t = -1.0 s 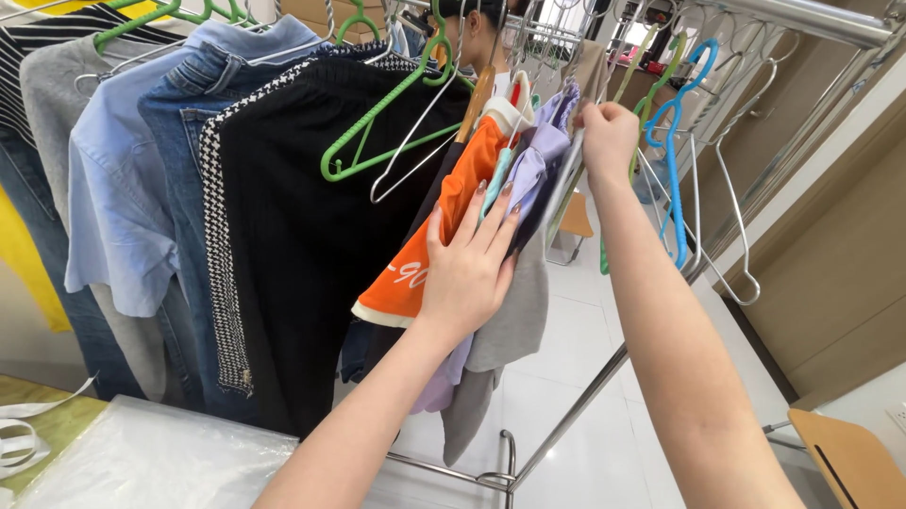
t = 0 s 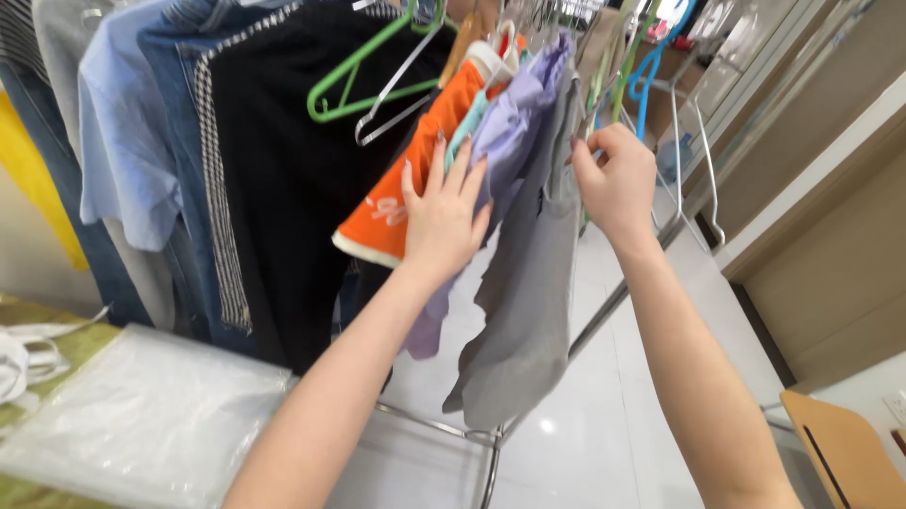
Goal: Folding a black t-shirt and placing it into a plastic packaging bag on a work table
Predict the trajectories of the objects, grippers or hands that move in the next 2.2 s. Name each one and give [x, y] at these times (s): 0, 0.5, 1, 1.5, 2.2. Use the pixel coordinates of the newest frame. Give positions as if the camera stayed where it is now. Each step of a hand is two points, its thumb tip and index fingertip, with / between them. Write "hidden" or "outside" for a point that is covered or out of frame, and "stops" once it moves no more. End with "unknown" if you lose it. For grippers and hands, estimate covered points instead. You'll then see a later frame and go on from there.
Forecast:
gray t-shirt: [527, 290] outside outside outside outside
silver wire hanger: [585, 120] [581, 372] [586, 480] [545, 485] [600, 419]
left hand: [489, 205]/[483, 160] [499, 329]/[493, 294] [467, 491]/[467, 494] [423, 498]/outside [393, 429]/[388, 431]
right hand: [579, 144]/[586, 157] [585, 393]/[588, 403] [604, 499]/outside [542, 490]/outside [619, 424]/[608, 443]

